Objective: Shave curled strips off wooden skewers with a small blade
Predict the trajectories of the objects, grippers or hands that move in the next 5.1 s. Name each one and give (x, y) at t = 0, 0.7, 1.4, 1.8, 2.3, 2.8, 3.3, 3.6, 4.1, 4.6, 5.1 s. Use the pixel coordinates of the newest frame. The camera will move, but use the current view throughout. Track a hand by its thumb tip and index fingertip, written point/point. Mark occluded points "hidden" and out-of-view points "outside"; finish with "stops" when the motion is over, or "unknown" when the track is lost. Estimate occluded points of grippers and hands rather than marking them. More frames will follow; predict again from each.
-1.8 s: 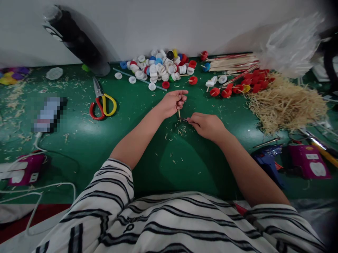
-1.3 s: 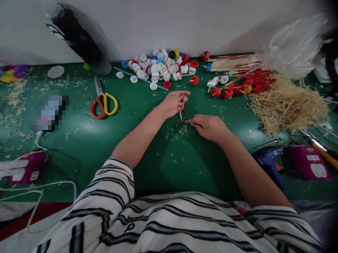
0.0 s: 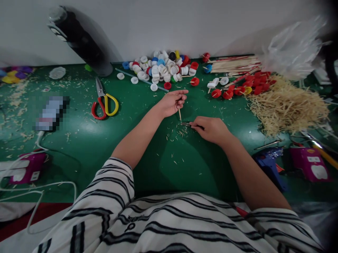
small dark-handled knife: (191, 125) (189, 126) (187, 121) (189, 123) (188, 119) (189, 122) (192, 121) (189, 119) (188, 120) (188, 117) (188, 120)
right hand: (194, 126)/(192, 127) (193, 126)/(191, 128) (191, 122)/(189, 125) (193, 124)/(190, 125) (192, 121)/(190, 123) (193, 124)/(191, 126) (194, 122)/(193, 123) (191, 120)/(189, 122) (193, 122)/(191, 124) (192, 119)/(189, 121) (192, 122)/(190, 124)

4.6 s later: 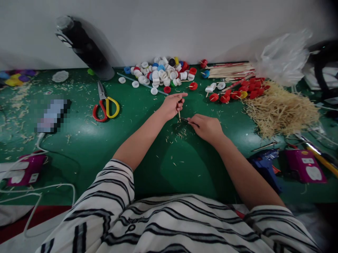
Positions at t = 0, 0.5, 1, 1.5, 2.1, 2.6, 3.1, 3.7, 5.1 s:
left hand: (182, 96)/(188, 95) (182, 97)/(187, 95) (182, 96)/(187, 95) (182, 97)/(189, 95) (182, 96)/(187, 93) (182, 96)/(189, 94) (179, 93)/(184, 91) (178, 96)/(180, 96) (183, 99)/(182, 98)

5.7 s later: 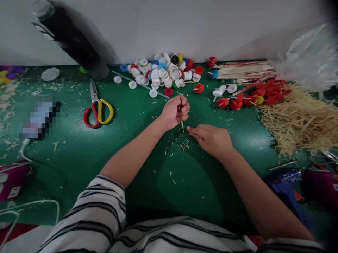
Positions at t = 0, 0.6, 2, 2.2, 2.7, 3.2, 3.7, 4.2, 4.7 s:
small dark-handled knife: (190, 131) (190, 133) (188, 133) (188, 134) (188, 137) (190, 140) (193, 139) (198, 131) (195, 131)
left hand: (185, 106)/(183, 104) (185, 108)/(184, 105) (188, 106)/(185, 106) (187, 106)/(185, 106) (189, 108)/(186, 107) (185, 102)/(181, 102) (186, 111)/(187, 102) stops
right hand: (192, 132)/(188, 131) (192, 135)/(188, 133) (191, 135)/(187, 135) (191, 135)/(188, 135) (191, 139)/(188, 138) (191, 142)/(187, 139) (193, 140)/(188, 136) (198, 131)/(195, 130) (196, 132)/(196, 135)

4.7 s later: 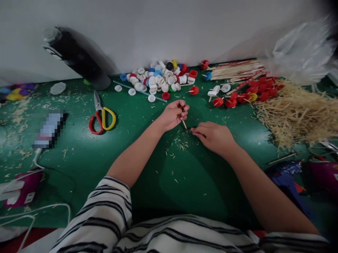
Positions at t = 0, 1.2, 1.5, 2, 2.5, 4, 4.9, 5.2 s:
short wooden skewer: (183, 122) (183, 123) (183, 123) (182, 122) (182, 123) (163, 116) (163, 114) (166, 115)
small dark-handled knife: (194, 131) (194, 131) (194, 131) (198, 127) (194, 128) (169, 115) (174, 124) (177, 124)
left hand: (183, 114)/(182, 104) (184, 115)/(181, 107) (183, 114)/(179, 106) (183, 114)/(180, 105) (183, 115)/(181, 106) (163, 92)/(161, 99) (161, 87)/(159, 96) (165, 90)/(162, 96)
right hand: (194, 132)/(195, 134) (194, 132)/(194, 135) (194, 133)/(194, 135) (199, 130)/(194, 126) (196, 128)/(201, 132) (167, 115)/(180, 116) (172, 125)/(185, 125) (175, 123)/(188, 126)

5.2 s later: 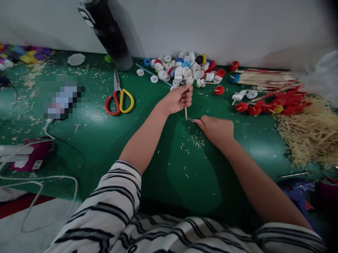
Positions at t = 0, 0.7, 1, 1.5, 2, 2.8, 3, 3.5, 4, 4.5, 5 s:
short wooden skewer: (186, 110) (196, 106) (195, 108) (196, 110) (194, 112) (193, 113) (193, 113) (192, 116) stops
small dark-handled knife: (194, 121) (198, 118) (198, 118) (198, 119) (203, 123) (200, 124) (199, 125) (196, 130) (193, 131) (193, 135) (193, 130)
left hand: (191, 84)/(188, 90) (201, 96)/(207, 92) (204, 86)/(208, 92) (209, 91)/(208, 98) (204, 94)/(203, 102) (206, 94)/(197, 101) (207, 94)/(197, 101) (206, 102)/(198, 107) (205, 106)/(198, 110) stops
right hand: (194, 120)/(204, 125) (201, 116)/(205, 123) (201, 116)/(205, 123) (200, 117)/(204, 123) (204, 122)/(202, 120) (202, 130)/(199, 125) (200, 128)/(196, 122) (196, 133)/(192, 129) (195, 135)/(190, 130) (194, 140)/(191, 134) (195, 134)/(192, 129)

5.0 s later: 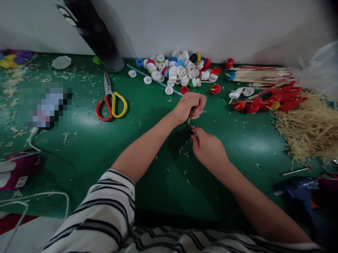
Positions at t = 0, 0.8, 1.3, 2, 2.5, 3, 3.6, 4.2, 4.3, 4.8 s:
short wooden skewer: (189, 119) (190, 120) (189, 120) (190, 120) (190, 120) (190, 119) (191, 119) (191, 112) (189, 114) (189, 118)
small dark-handled knife: (192, 132) (194, 135) (194, 135) (195, 127) (196, 125) (195, 124) (194, 127) (196, 123) stops
left hand: (203, 105)/(195, 110) (200, 106)/(195, 109) (200, 106)/(195, 110) (200, 105)/(196, 108) (201, 106)/(197, 108) (202, 106)/(196, 108) (202, 105)/(196, 108) (200, 97)/(212, 94) (196, 99)/(208, 90) (209, 89)/(206, 102)
right hand: (195, 137)/(191, 131) (197, 140)/(192, 134) (196, 139)/(191, 134) (200, 132)/(193, 127) (201, 127)/(194, 124) (200, 129)/(193, 126) (200, 132)/(193, 128) (200, 128)/(193, 123) stops

